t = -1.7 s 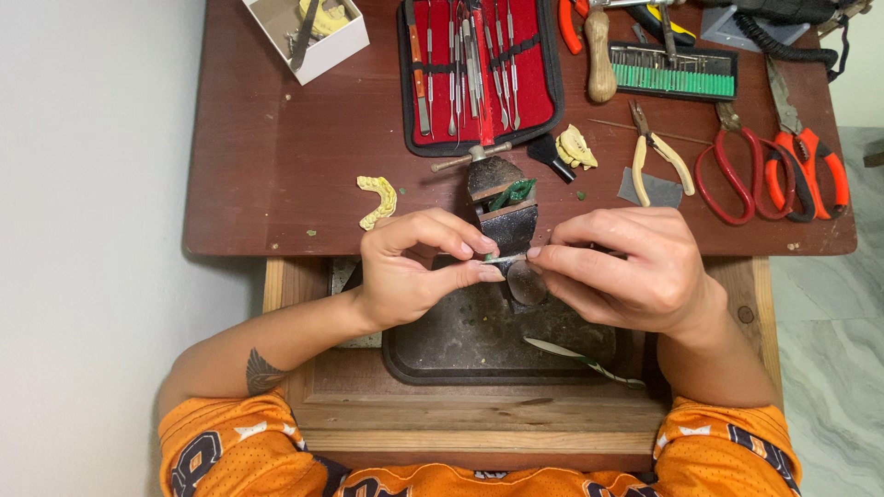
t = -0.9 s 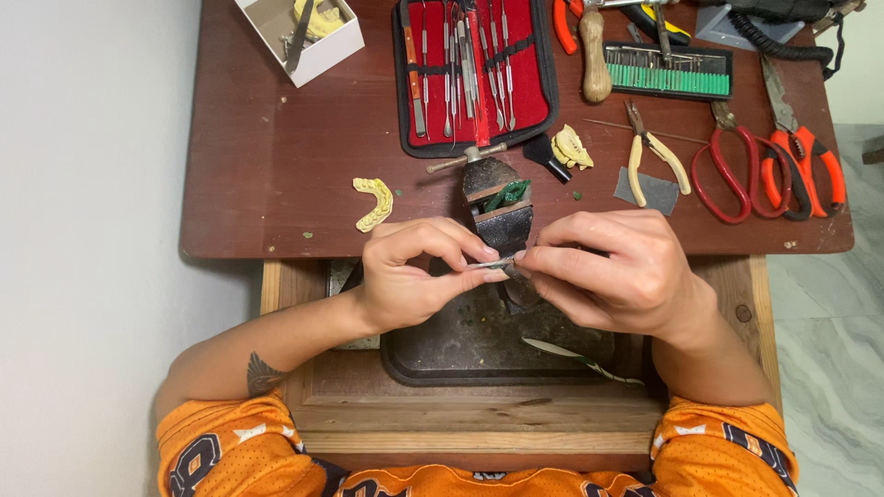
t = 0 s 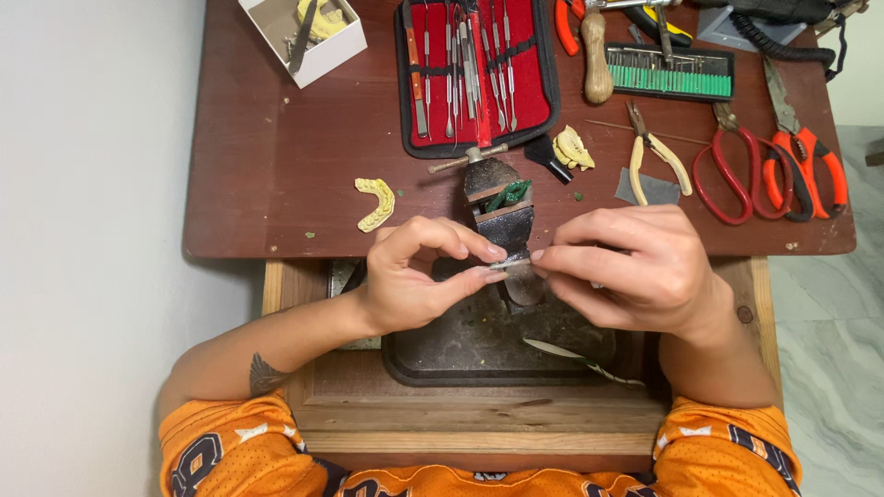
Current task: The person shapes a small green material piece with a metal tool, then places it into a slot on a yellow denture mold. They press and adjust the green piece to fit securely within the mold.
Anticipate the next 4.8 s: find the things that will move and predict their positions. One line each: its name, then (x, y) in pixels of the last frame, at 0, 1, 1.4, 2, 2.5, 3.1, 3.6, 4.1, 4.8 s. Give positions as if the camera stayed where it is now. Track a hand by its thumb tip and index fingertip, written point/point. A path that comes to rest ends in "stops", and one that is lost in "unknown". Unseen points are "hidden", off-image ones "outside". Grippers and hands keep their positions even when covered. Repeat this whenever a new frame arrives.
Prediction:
thin metal file: (521, 262) (523, 257) (517, 249) (515, 260) (526, 249) (516, 257) (511, 258) (607, 183) (539, 172)
left hand: (504, 272)/(467, 260) (505, 272)/(473, 262) (495, 271)/(461, 261) (499, 274)/(464, 264) (492, 275)/(460, 252) (487, 279)/(453, 254) (488, 277)/(457, 253) (495, 374)/(511, 375) (481, 354)/(491, 362)
right hand: (546, 254)/(542, 268) (548, 251)/(554, 263) (535, 246)/(542, 257) (537, 256)/(539, 268) (549, 249)/(553, 260) (539, 264)/(537, 254) (533, 265)/(532, 253) (629, 191)/(617, 181) (543, 189)/(534, 178)

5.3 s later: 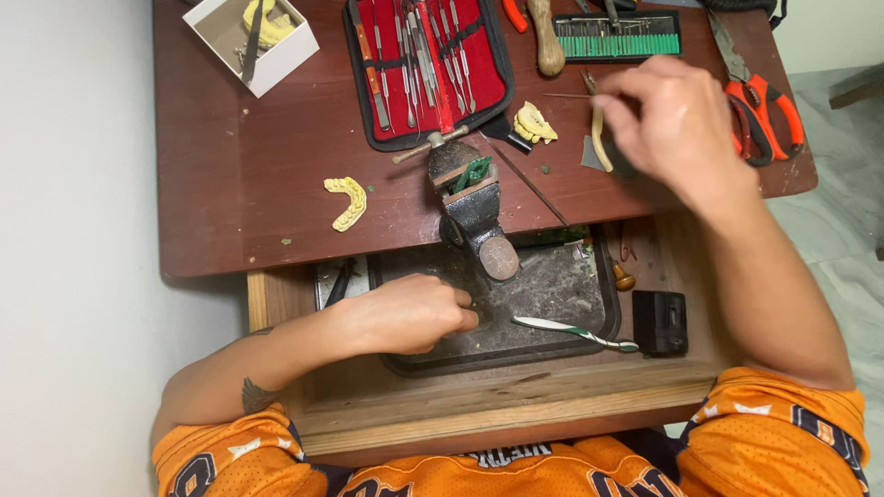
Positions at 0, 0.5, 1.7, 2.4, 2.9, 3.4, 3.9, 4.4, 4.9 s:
small black brush: (504, 131) (504, 131) (498, 278) (495, 299) (525, 281) (492, 274) (483, 278) (517, 268) (477, 284)
left hand: (436, 323)/(444, 327) (468, 344)/(455, 327) (469, 291)/(459, 273) (477, 295)/(470, 280) (470, 308)/(459, 282) (462, 291)/(451, 266) (465, 290)/(444, 271) (452, 288)/(449, 270) (460, 284)/(453, 267)
right hand: (597, 97)/(601, 89) (544, 139)/(554, 130) (531, 312)/(521, 292) (517, 333)/(512, 317) (539, 317)/(552, 299) (530, 316)/(513, 296) (528, 325)/(506, 300) (524, 301)/(548, 290) (507, 326)/(500, 305)

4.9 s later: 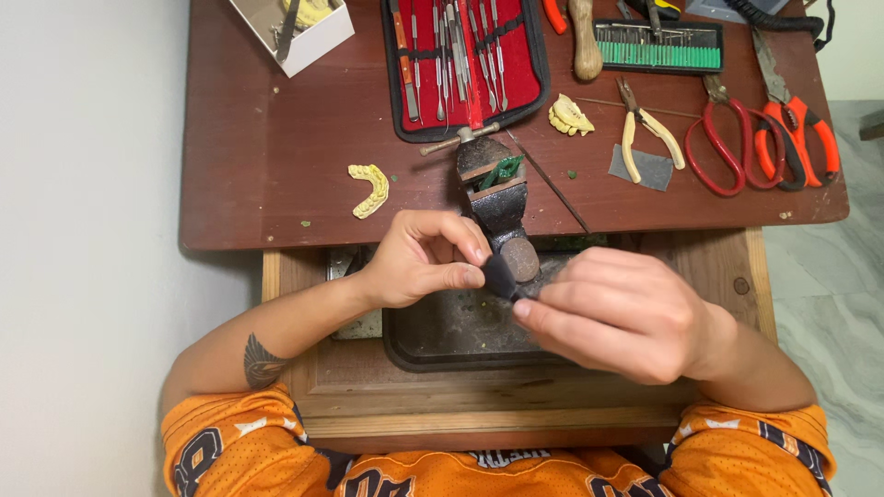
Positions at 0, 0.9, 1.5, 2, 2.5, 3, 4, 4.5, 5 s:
small black brush: (506, 282) (532, 271) (507, 287) (509, 307) (511, 314) (520, 286) (484, 307) (495, 300) (577, 177)
left hand: (481, 280)/(475, 262) (476, 279)/(474, 265) (482, 271)/(474, 258) (479, 269)/(473, 256) (475, 278)/(469, 242) (486, 297)/(474, 246) (474, 297)/(489, 277) (501, 301)/(493, 268) (495, 287)/(498, 279)
right hand: (531, 326)/(525, 305) (540, 310)/(559, 297) (528, 329)/(526, 312) (532, 339)/(527, 318) (527, 345)/(530, 328) (533, 318)/(542, 295) (513, 329)/(503, 307) (528, 333)/(515, 309) (592, 194)/(585, 170)

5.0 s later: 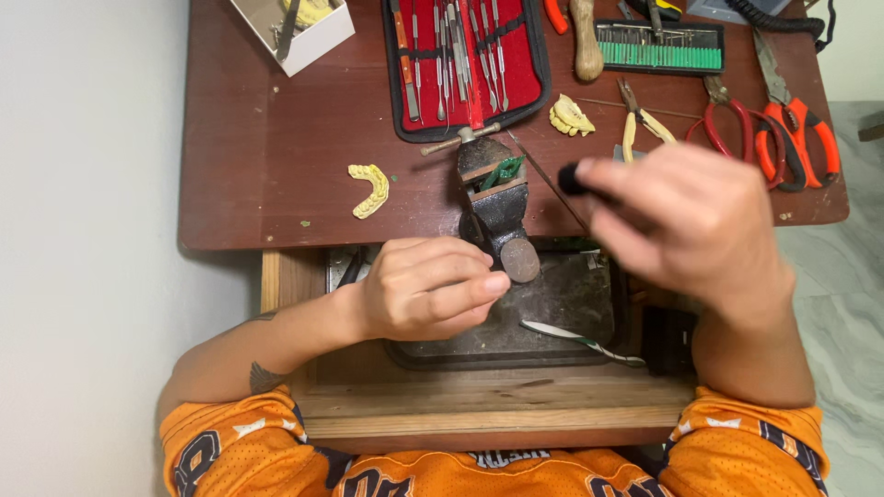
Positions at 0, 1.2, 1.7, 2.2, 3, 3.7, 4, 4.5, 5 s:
small green wax piece: hidden hidden (553, 266) (577, 260) (568, 285) (559, 312) (554, 318) (553, 322) (547, 313)
small black brush: (577, 179) (608, 127) stops
yellow U-shaped denture mold: (380, 188) (380, 188) (378, 189) (399, 188) (549, 298) (524, 323) (518, 322) (520, 326) (518, 312)
left hand: (495, 290)/(498, 281) (502, 322)/(494, 271) (383, 225)/(347, 190) (373, 211)/(363, 194) (515, 309)/(522, 272) (476, 305)/(501, 281) (471, 304)/(496, 281) (475, 306)/(499, 283) (473, 298)/(500, 275)
right hand: (592, 196)/(585, 173) (521, 311)/(506, 290) (538, 281)/(556, 254) (561, 264)/(573, 249) (572, 283)/(576, 266) (569, 332)/(557, 299) (566, 333)/(552, 304) (560, 335)/(552, 309) (534, 332)/(551, 296)

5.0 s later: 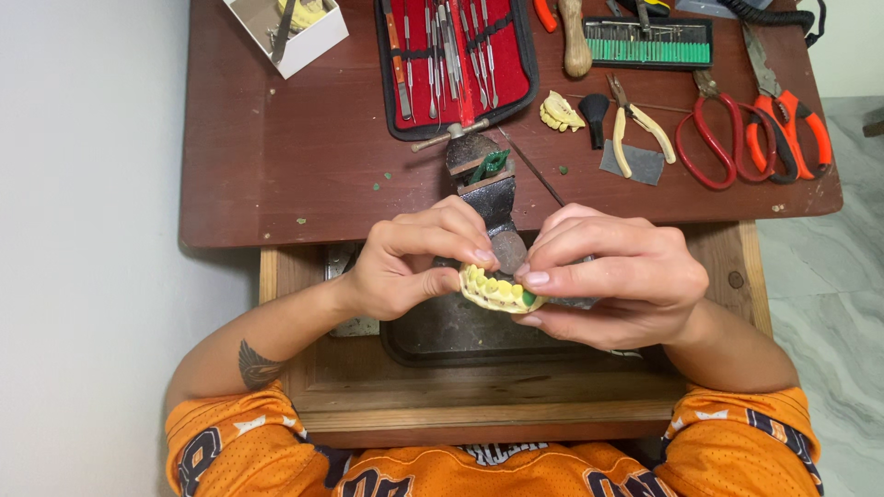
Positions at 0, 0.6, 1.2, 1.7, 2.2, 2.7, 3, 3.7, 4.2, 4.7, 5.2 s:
small green wax piece: (529, 297) (512, 304) (510, 299) (490, 305) (505, 305) (505, 299) (502, 285) (506, 288) (504, 292) (505, 285) (497, 276)
yellow U-shaped denture mold: (497, 293) (502, 299) (500, 294) (473, 294) (481, 300) (480, 299) (480, 289) (481, 291) (484, 296) (482, 299) (493, 301)
left hand: (459, 284)/(485, 262) (480, 284)/(493, 265) (481, 283)/(495, 252) (481, 282)/(498, 261) (475, 284)/(490, 278) (477, 292)/(487, 276) (482, 299)/(480, 274) (477, 296)/(478, 279) (479, 299)/(482, 289) (478, 297)/(482, 277) (477, 302)/(480, 263)
right hand: (517, 317)/(532, 279) (508, 319)/(520, 282) (501, 328)/(522, 287) (495, 306)/(507, 280) (498, 314)/(504, 279) (499, 310)/(511, 278) (499, 294)/(507, 272) (501, 301)/(512, 281) (507, 299)/(513, 286) (504, 301)/(514, 278) (520, 284)/(510, 268)

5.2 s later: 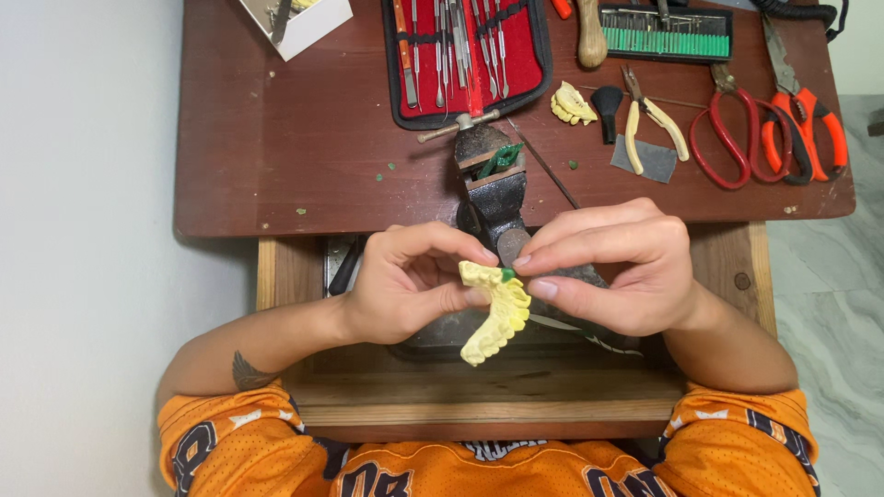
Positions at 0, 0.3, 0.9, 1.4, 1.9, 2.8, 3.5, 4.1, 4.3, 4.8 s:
small green wax piece: (507, 275) (508, 278) (501, 272) (494, 276) (494, 277) (497, 287) (488, 298) (492, 305) (491, 298) hidden
yellow U-shaped denture mold: (507, 304) (510, 308) (515, 299) (518, 289) (518, 291) (525, 282) (508, 290) stops
left hand: (485, 300)/(489, 261) (485, 307)/(489, 266) (487, 306)/(478, 264) (492, 315)/(473, 263) (496, 321)/(483, 271) (496, 322)/(484, 287) (491, 314)/(480, 291) (496, 311)/(481, 300) (489, 303)/(477, 286) (462, 303)/(492, 280)
right hand: (532, 284)/(522, 267) (531, 284)/(522, 273) (545, 293)/(522, 263) (540, 305)/(540, 266) (539, 301)/(539, 277) (543, 300)/(549, 271) (522, 304)/(535, 285) (520, 294)/(506, 265) (522, 301)/(517, 266) (505, 310)/(520, 279)

